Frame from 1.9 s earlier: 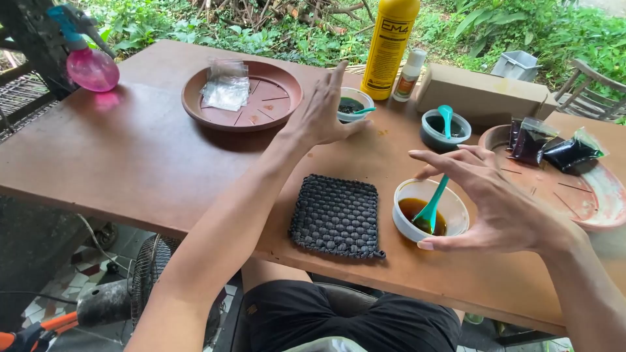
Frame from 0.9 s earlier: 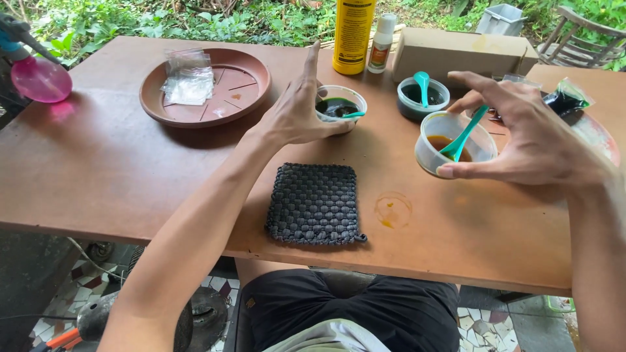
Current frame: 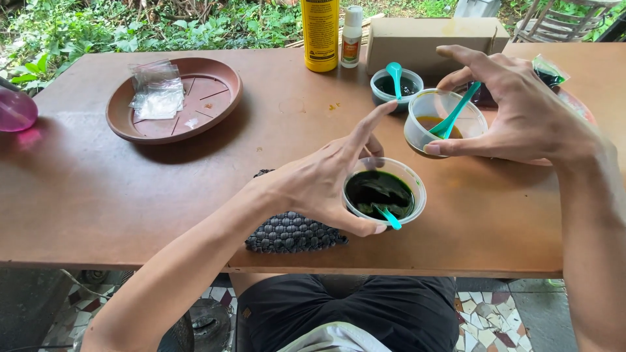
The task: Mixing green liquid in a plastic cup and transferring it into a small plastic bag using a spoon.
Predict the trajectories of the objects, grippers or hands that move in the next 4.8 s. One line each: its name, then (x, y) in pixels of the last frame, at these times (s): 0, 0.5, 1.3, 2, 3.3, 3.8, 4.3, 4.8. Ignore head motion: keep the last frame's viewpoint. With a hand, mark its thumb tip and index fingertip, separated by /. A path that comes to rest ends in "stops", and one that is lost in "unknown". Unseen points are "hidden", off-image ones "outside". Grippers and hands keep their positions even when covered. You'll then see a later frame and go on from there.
plastic cup of amber liquid with teal spoon: (445, 124) (443, 121) (332, 83) stops
small clear zip bag: hidden hidden hidden hidden (167, 93) (170, 101) (167, 97) (154, 78)
left hand: (382, 226)/(391, 102) (373, 250)/(389, 103) (255, 66)/(237, 55) (160, 112)/(152, 87) (164, 101)/(153, 88) (170, 87)/(156, 92) (145, 106)/(158, 89) (147, 73)/(136, 68)
right hand: (436, 153)/(437, 50) (432, 148)/(436, 45) (317, 101)/(320, 34) (319, 82)/(332, 3) (401, 104)/(416, 53) (399, 108)/(410, 62) (396, 111)/(405, 67) (395, 113)/(404, 68)

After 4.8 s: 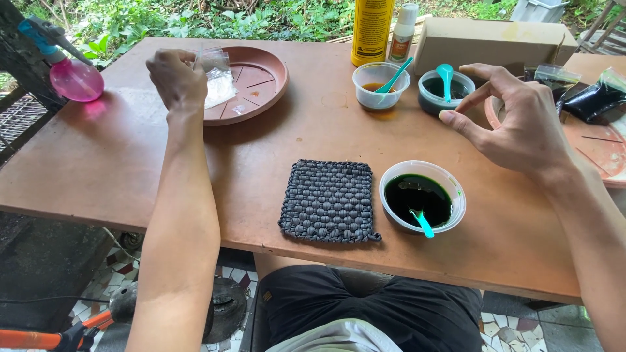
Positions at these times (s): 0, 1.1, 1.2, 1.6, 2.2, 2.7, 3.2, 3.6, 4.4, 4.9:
small clear zip bag: (208, 65) (365, 126) (366, 127) (373, 126) (375, 129) (386, 100) (389, 94) (391, 106) (388, 100) (393, 124)
left hand: (203, 59)/(194, 54) (367, 120)/(374, 117) (371, 121)/(376, 121) (377, 127)/(379, 118) (386, 127)/(391, 125) (387, 123)/(365, 78) (395, 116)/(374, 111) (394, 118)/(384, 105) (395, 126)/(388, 129) (395, 142)/(379, 145)
right hand: (445, 115)/(460, 71) (440, 105)/(448, 69) (425, 107)/(423, 79) (395, 125)/(394, 112) (399, 127)/(396, 121) (398, 122)/(413, 122) (394, 123)/(408, 124) (394, 126)/(405, 123) (401, 125)/(401, 125) (401, 133)/(408, 143)

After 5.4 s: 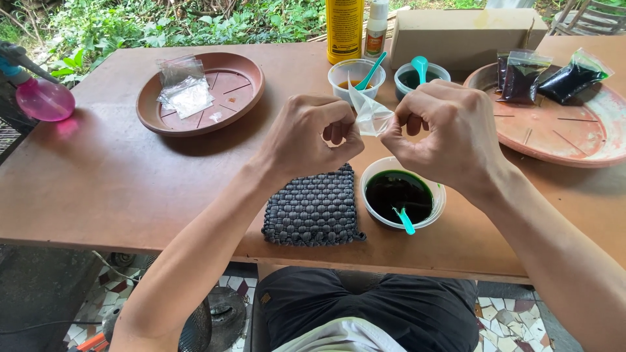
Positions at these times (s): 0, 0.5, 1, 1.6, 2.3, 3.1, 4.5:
small clear zip bag: (370, 112) (373, 106) (363, 104) (373, 103) (385, 116) (377, 106) (388, 97)
left hand: (355, 136)/(344, 140) (358, 132)/(346, 136) (369, 135)/(352, 140) (352, 124)/(335, 133) (389, 146)/(391, 85) (387, 128)/(388, 101) (365, 108)/(364, 106)
right hand: (392, 120)/(406, 126) (394, 118)/(408, 123) (375, 121)/(387, 128) (393, 115)/(406, 125) (394, 114)/(402, 135) (387, 102)/(400, 126) (418, 65)/(409, 85)

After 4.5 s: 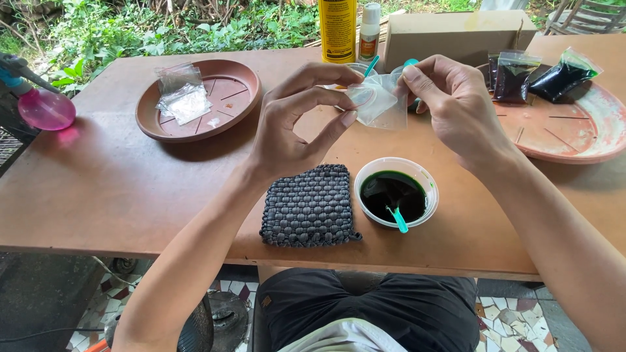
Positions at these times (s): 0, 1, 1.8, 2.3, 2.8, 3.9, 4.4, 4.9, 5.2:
small clear zip bag: (378, 101) (362, 72) (355, 97) (356, 108) (350, 104) (336, 114) (337, 123) (340, 125) (344, 121)
left hand: (353, 112)/(353, 109) (338, 88)/(336, 78) (354, 108)/(350, 95) (371, 125)/(352, 77) (366, 117)/(345, 69) (357, 108)/(338, 60) (361, 110)/(345, 60) (360, 111)/(338, 56) (367, 129)/(349, 56)
right hand: (407, 68)/(399, 88) (390, 85)/(384, 99) (358, 133)/(372, 72) (362, 130)/(364, 85) (360, 128)/(362, 83) (362, 113)/(366, 99) (362, 124)/(365, 109) (363, 136)/(367, 132) (363, 133)/(367, 135)

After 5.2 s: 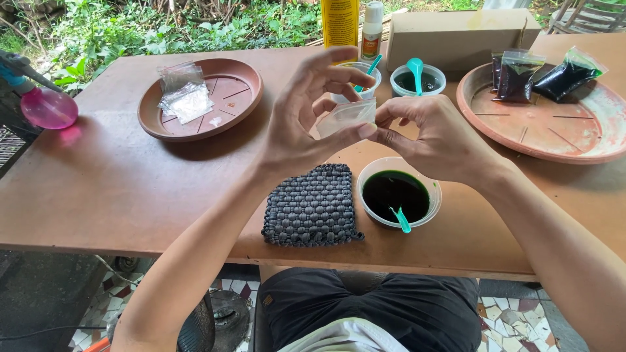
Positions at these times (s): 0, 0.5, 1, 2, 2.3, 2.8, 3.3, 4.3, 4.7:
small clear zip bag: (347, 120) (341, 120) (341, 120) (343, 121) (348, 121) (342, 126) (340, 123) (356, 119) (358, 113)
left hand: (370, 128)/(353, 55) (366, 120)/(371, 100) (365, 117)/(366, 99) (362, 115)/(361, 96) (361, 120)/(364, 81) (360, 112)/(377, 104) (372, 139)/(380, 107) (373, 156)/(369, 92) (374, 131)/(360, 83)
right hand: (366, 132)/(370, 135) (364, 137)/(369, 133) (358, 145)/(362, 152) (353, 149)/(353, 145) (358, 148)/(353, 130) (354, 152)/(346, 129) (367, 125)/(365, 120) (378, 99)/(372, 83) (354, 137)/(364, 110)

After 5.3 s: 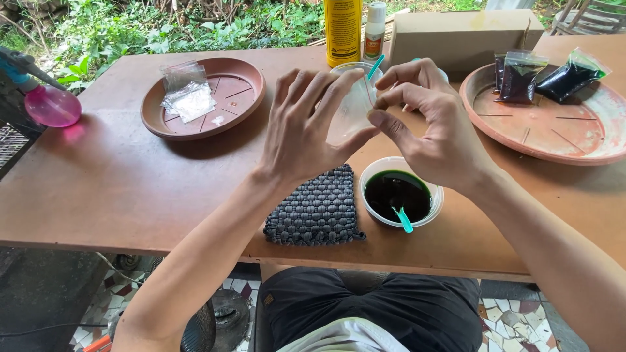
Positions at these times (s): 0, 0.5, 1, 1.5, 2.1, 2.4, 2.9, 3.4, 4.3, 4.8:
small clear zip bag: (352, 110) (352, 101) (366, 87) (369, 82) (374, 77) (353, 89) (351, 91) (354, 81) (344, 67) (353, 71)
left hand: (379, 126)/(358, 74) (383, 139)/(353, 59) (343, 89)/(327, 50) (338, 83)/(322, 39) (345, 94)/(317, 36) (381, 116)/(339, 48) (372, 110)/(352, 60) (368, 107)/(359, 87) (332, 76)/(331, 75) (327, 73)/(327, 66)
right hand: (371, 115)/(371, 110) (380, 100)/(383, 106) (396, 85)/(397, 86) (399, 80)/(402, 83) (405, 76)/(408, 83) (373, 102)/(376, 98) (355, 133)/(352, 98) (354, 134)/(356, 90) (380, 107)/(392, 75) (386, 90)/(391, 92)

